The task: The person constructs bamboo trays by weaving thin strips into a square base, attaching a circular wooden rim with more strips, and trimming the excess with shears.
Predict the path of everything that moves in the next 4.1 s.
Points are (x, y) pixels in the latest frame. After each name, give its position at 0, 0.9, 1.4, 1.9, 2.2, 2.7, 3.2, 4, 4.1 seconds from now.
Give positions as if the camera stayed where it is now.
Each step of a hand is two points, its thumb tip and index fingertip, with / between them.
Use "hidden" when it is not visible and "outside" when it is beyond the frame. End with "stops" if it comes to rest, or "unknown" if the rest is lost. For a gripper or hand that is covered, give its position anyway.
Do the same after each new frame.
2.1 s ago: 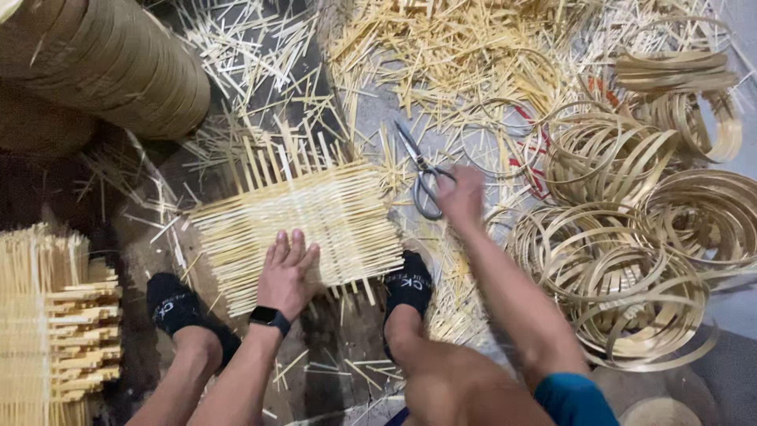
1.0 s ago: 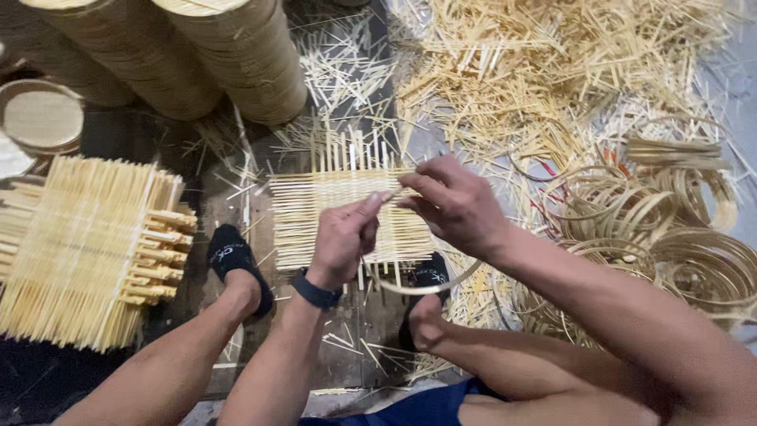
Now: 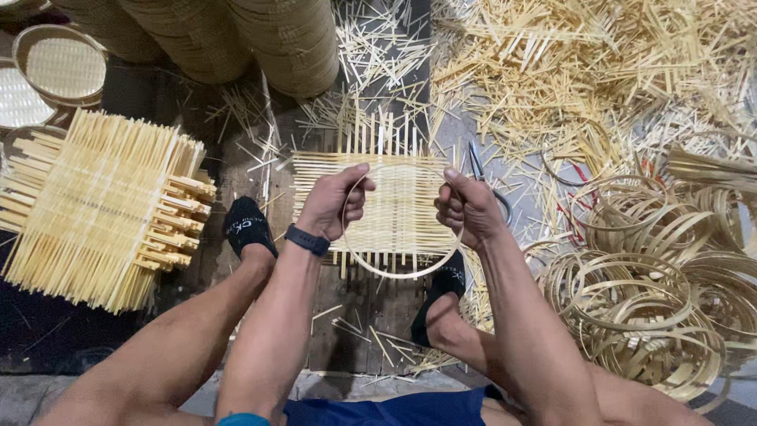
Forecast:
woven bamboo mat: (381, 204) (381, 204) (381, 204) (381, 204) (381, 204) (363, 187) (366, 185) (362, 205) (363, 207)
thin bamboo hoop: (402, 221) (365, 211) (366, 214) (367, 216) (364, 220) (367, 210) (369, 209) (363, 218) (364, 219)
left hand: (362, 169)/(364, 188) (325, 207)/(322, 205) (325, 212)/(319, 207) (325, 213)/(320, 210) (323, 216)/(317, 212) (368, 174)/(368, 166) (364, 175)/(365, 167) (360, 169)/(357, 175) (362, 168)/(358, 175)
right hand: (451, 172)/(447, 198) (405, 203)/(408, 196) (407, 207)/(412, 202) (406, 209)/(410, 204) (404, 209)/(409, 205) (339, 254)/(350, 213) (343, 255)/(348, 218) (374, 172)/(379, 189) (375, 174)/(381, 193)

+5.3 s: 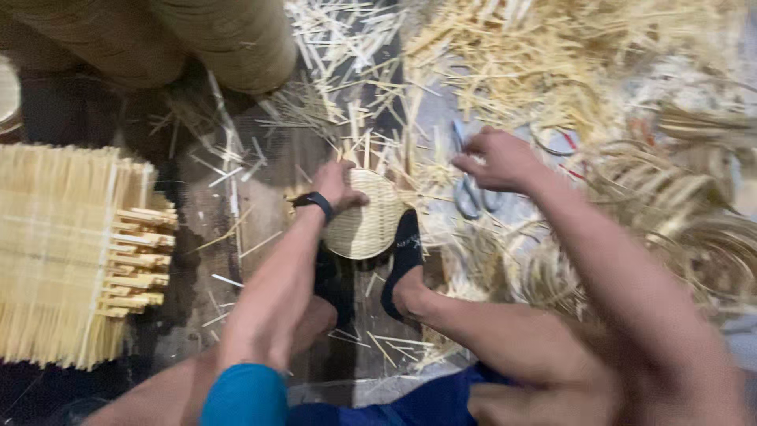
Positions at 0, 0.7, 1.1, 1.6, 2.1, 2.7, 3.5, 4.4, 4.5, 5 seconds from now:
thin bamboo hoop: (362, 213) (345, 210) (350, 212) (362, 222) stops
metal shears: (470, 178) (463, 181) (459, 226) (420, 207) (420, 199) (409, 195) (404, 197) (412, 199) (414, 201) (418, 203)
round wooden mold: hidden (346, 208) (355, 208) (367, 219) (370, 225) stops
left hand: (367, 196)/(354, 161) (320, 232)/(314, 222) (372, 226)/(358, 198) (379, 243)/(374, 220) (371, 249)/(384, 224) (392, 225)/(354, 205) (375, 257)/(379, 200) (385, 241)/(362, 193) (385, 240)/(365, 195) (389, 237)/(370, 193)
right hand: (456, 162)/(466, 155) (466, 216)/(480, 196) (455, 238)/(471, 233) (433, 220)/(446, 206) (427, 212)/(439, 197) (418, 211)/(437, 192) (432, 203)/(440, 197) (435, 211)/(434, 195) (443, 210)/(445, 196) (441, 205)/(441, 195)

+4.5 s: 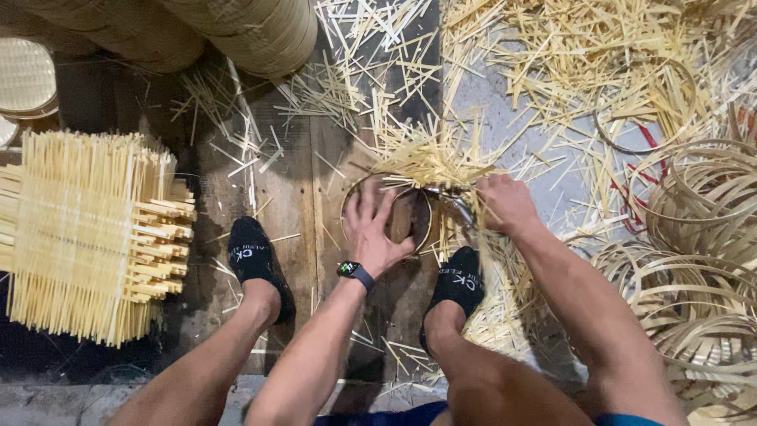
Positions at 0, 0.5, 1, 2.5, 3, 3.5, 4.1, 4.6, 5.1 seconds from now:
woven bamboo mat: (387, 217) hidden hidden hidden hidden hidden (403, 208) (420, 192) (407, 185)
thin bamboo hoop: (387, 217) (389, 220) (390, 228) (400, 231) (394, 232) (393, 221) (409, 209) (423, 198) (412, 198)
metal shears: (450, 194) (454, 196) (430, 193) (557, 197) stops
round wooden mold: (392, 215) (392, 220) (390, 227) (400, 232) (394, 233) (391, 221) (415, 212) (428, 202) (418, 201)
left hand: (411, 241)/(391, 191) (415, 238)/(397, 189) (399, 259)/(416, 216) (374, 190)/(368, 184) (360, 218)/(355, 214) (377, 251)/(384, 246) (384, 233)/(378, 209) (399, 196)/(401, 183) (379, 185)/(382, 173)
right hand: (483, 205)/(487, 188) (481, 199)/(483, 188) (467, 196)/(466, 191) (472, 209)/(470, 210) (440, 231)/(439, 232) (425, 245)/(428, 253) (403, 229)/(440, 194) (419, 208)/(441, 195) (406, 202)/(438, 194)

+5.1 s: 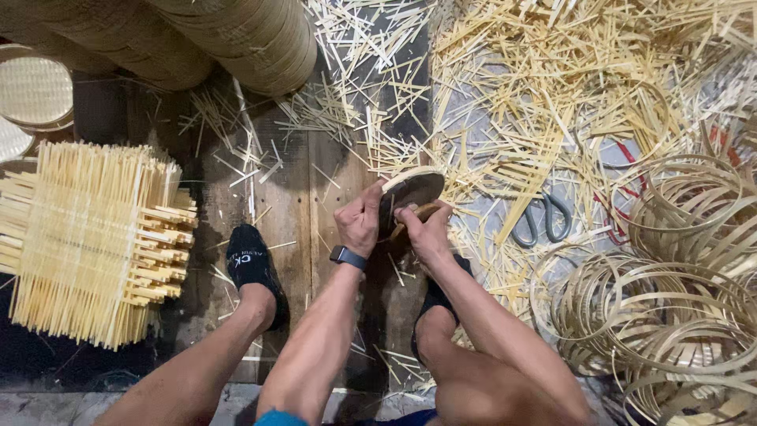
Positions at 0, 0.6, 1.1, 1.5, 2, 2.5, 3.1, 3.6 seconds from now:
woven bamboo mat: (402, 189) (378, 204) (361, 217) (358, 208) (358, 208) (378, 215) (374, 204) outside
thin bamboo hoop: (407, 202) (383, 204) (361, 217) (358, 208) (358, 208) (378, 215) (374, 204) outside
round wooden mold: (413, 206) (409, 216) (490, 214) (504, 223) (511, 226) stops
left hand: (377, 190)/(380, 180) (351, 179)/(358, 186) (325, 226)/(322, 222) (319, 209)/(315, 193) (315, 213)/(333, 211) (358, 264)/(373, 243) (350, 248)/(369, 233) outside
right hand: (402, 208)/(433, 202) (411, 229)/(431, 205) (483, 220)/(519, 201) (475, 233)/(513, 198) (461, 237)/(494, 201) (424, 210)/(429, 207) (438, 212)/(442, 205) (424, 246)/(427, 243)

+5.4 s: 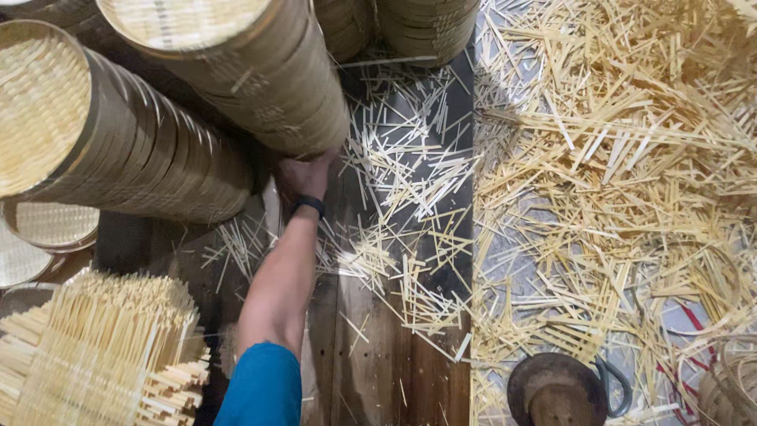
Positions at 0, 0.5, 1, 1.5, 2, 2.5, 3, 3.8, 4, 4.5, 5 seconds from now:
woven bamboo mat: (189, 12) (135, 2) hidden hidden hidden hidden hidden hidden hidden hidden hidden
thin bamboo hoop: (189, 12) (135, 2) hidden hidden hidden hidden hidden hidden hidden hidden hidden
round wooden mold: (557, 395) (557, 395) (549, 384) (550, 382) (557, 388) (438, 388) (377, 425) (377, 425) (377, 425) hidden hidden
tall stack of bamboo trays: (254, 73) (242, 63) (303, 112) stops
woven bamboo mat: (89, 361) (89, 361) (89, 361) (89, 361) (89, 361) (89, 361) (89, 361) (83, 380) (52, 376) (384, 366) (387, 367)
left hand: (335, 150)/(295, 150) (328, 130)/(276, 131) (339, 206)/(283, 196) (431, 227)/(395, 208) (440, 352)/(426, 323) (398, 360)/(394, 337) (267, 365)/(235, 341) (112, 353)/(121, 343) (120, 394)/(108, 385) (388, 423)/(375, 397) (372, 395)/(346, 368)

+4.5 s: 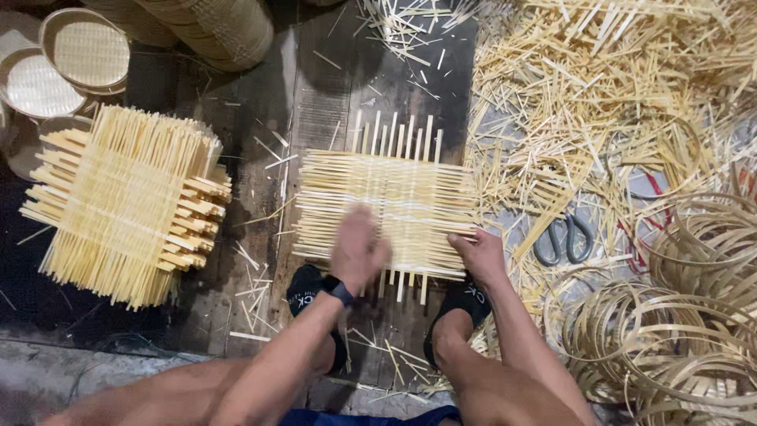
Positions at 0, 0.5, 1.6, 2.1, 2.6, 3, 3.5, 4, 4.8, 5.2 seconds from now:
woven bamboo mat: (388, 213) (392, 210) (398, 213) (412, 216) stops
thin bamboo hoop: hidden hidden (670, 170) (564, 188) (467, 197) (425, 219) (415, 223) (412, 210) (414, 219) (415, 219)
left hand: (390, 248)/(381, 226) (377, 234)/(355, 212) (382, 240)/(367, 218) (454, 168)/(481, 166) (383, 165)/(390, 164) (366, 175)/(386, 185) (359, 174)/(365, 189) (369, 199)/(365, 192) (373, 207)/(367, 205) (373, 206)/(367, 204)
right hand: (451, 239)/(452, 233) (422, 240)/(437, 219) (617, 186)/(616, 187) (682, 203)/(651, 204) (552, 189)/(518, 199) (491, 191)/(472, 191) (476, 195)/(466, 196) (456, 210)/(460, 202) (459, 220)/(464, 214) (459, 222)/(465, 216)

